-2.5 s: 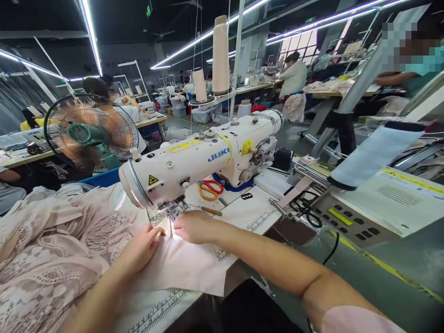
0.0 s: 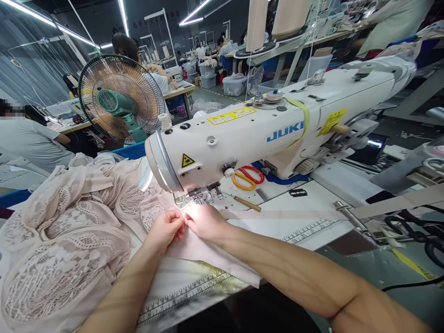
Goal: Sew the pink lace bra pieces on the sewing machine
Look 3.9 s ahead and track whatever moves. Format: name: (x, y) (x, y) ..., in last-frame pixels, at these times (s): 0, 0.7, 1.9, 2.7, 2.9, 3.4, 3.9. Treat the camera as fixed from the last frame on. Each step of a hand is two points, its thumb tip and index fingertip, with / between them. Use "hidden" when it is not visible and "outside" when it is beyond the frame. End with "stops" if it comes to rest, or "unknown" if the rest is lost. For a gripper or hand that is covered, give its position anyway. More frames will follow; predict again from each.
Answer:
pink lace bra piece: (189, 240) (189, 240) (189, 253) (181, 252) (180, 248) (180, 250) (171, 286)
left hand: (189, 220)/(183, 226) (186, 222)/(181, 227) (191, 230)/(196, 224) (150, 204)/(157, 203) (136, 199)/(141, 198) (126, 199)/(130, 206) (141, 226)/(140, 223)
right hand: (186, 219)/(187, 220) (194, 214)/(197, 214) (245, 231)/(247, 231) (236, 245)/(235, 244) (237, 245)/(234, 242) (243, 231)/(241, 228) (146, 248)/(138, 242)

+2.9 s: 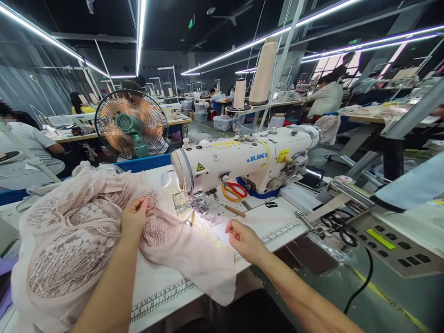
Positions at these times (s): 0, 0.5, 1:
pink lace bra piece: (182, 246) (181, 249) (185, 257)
left hand: (150, 198)/(151, 200) (139, 199)/(141, 206) (165, 211)/(160, 212)
right hand: (230, 238)/(228, 235) (235, 228)/(233, 224) (169, 225)/(161, 223)

